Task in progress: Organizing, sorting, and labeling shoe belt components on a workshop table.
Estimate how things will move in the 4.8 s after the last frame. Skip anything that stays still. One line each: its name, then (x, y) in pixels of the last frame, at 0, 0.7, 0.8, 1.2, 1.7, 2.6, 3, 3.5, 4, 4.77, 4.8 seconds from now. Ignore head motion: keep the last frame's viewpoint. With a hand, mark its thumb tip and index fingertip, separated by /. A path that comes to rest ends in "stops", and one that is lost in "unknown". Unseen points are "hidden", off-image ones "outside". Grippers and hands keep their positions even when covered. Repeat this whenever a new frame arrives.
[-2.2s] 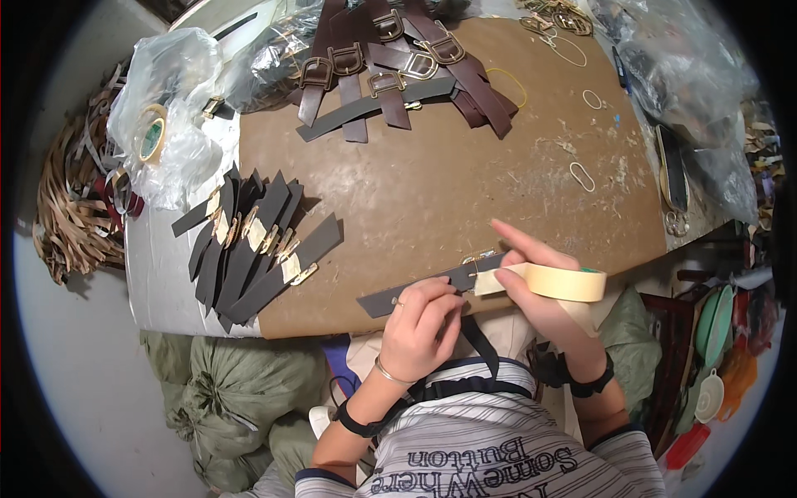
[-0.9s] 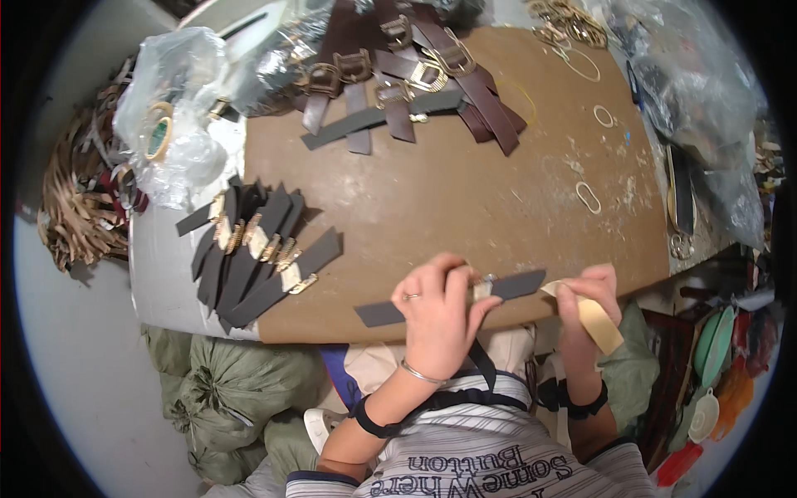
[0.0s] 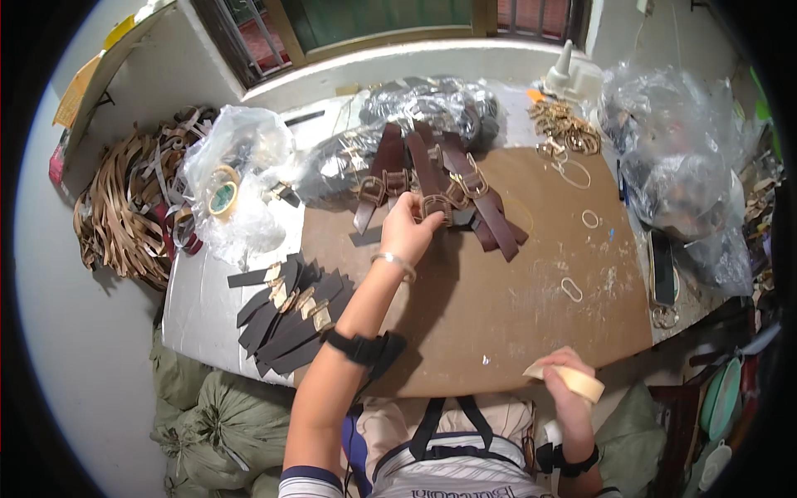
roll of cream masking tape: (577, 382) (552, 359) (524, 341) (515, 337) (520, 346) (565, 370) (551, 384) (603, 361) (557, 357) (507, 355) (506, 357)
dark leather strap with gold buckle: (433, 207) (450, 352) (445, 356) (449, 349) (456, 349) hidden hidden (322, 289) stops
dark leather strap with gold buckle: (372, 190) (372, 190) (372, 190) (372, 190) (372, 190) (372, 190) (367, 183) (457, 296) (440, 342) (445, 358) (445, 358)
left hand: (443, 218)/(433, 210) (441, 382)/(452, 368) (445, 392)/(454, 380) (465, 383)/(464, 354) (468, 345)/(459, 345) (353, 321)/(345, 306) (376, 195)/(354, 193) (466, 313)/(465, 296) (434, 362)/(417, 325) (460, 394)/(460, 375) (461, 392)/(460, 372)
right hand: (545, 374)/(540, 369) (505, 361)/(491, 334) (479, 350)/(466, 331) (473, 345)/(473, 326) (481, 345)/(486, 340) (539, 360)/(533, 355) (512, 381)/(515, 342) (571, 354)/(574, 339) (508, 357)/(500, 344) (461, 354)/(456, 341) (461, 355)/(458, 341)

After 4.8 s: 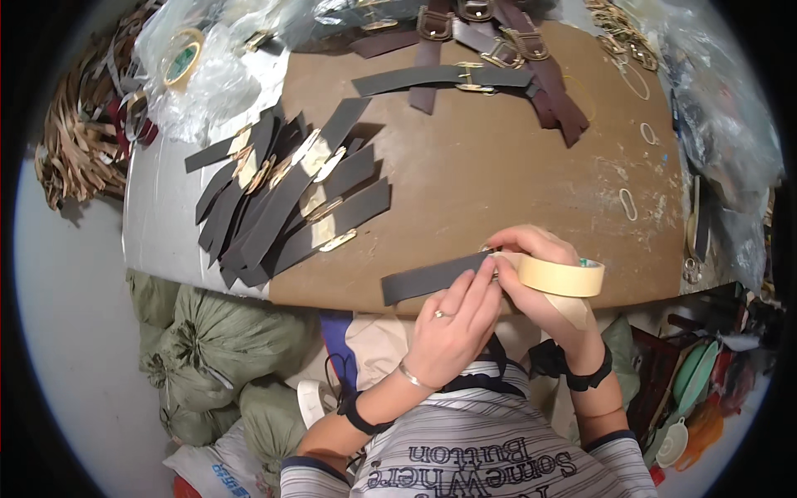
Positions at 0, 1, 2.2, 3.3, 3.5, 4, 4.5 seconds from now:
roll of cream masking tape: (562, 276) (579, 294) (602, 305) (625, 325) (638, 333) (620, 294) (608, 287)
dark leather strap with gold buckle: (478, 265) (494, 260) (318, 203) stops
dark leather strap with gold buckle: hidden hidden hidden (519, 146) (531, 166) (528, 277) (530, 277)
dark leather strap with gold buckle: (458, 76) (458, 76) (458, 76) (560, 167) (555, 172) stops
bunch of brown and black buckled straps: (538, 60) (538, 60) (518, 59) (537, 116) stops
left hand: (490, 310)/(494, 286) (512, 243)/(503, 237) (537, 70)/(494, 26) (543, 144)/(541, 129) (553, 188)/(561, 177) (517, 314)/(532, 299) (522, 314)/(539, 282)
right hand: (503, 264)/(499, 244) (531, 270)/(537, 265) (561, 288)/(563, 290) (593, 317)/(591, 312) (606, 322)/(602, 316) (576, 282)/(571, 254) (568, 273)/(574, 262)

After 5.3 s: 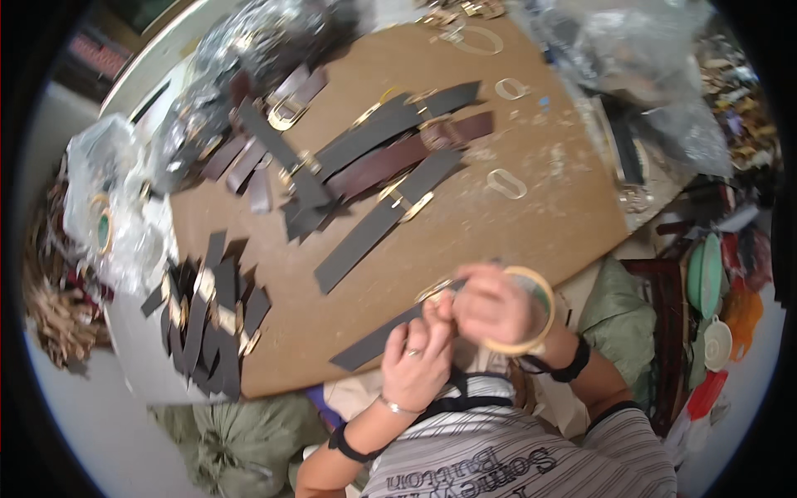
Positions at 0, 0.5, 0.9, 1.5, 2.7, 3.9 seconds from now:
roll of cream masking tape: (517, 310) (667, 208) (646, 146) (657, 142) (672, 198) (651, 199)
dark leather strap with gold buckle: (426, 311) (422, 301) (422, 300) (429, 302) (427, 304) (486, 338)
left hand: (438, 334)/(439, 306) (447, 334)/(454, 299) (448, 331)/(454, 300) (445, 338)/(451, 307) (429, 324)/(418, 291) outside
right hand: (469, 326)/(460, 319) (616, 189)/(644, 154) (594, 152)/(617, 163) (611, 156)/(630, 150) (626, 189)/(653, 160) (601, 187)/(625, 176)

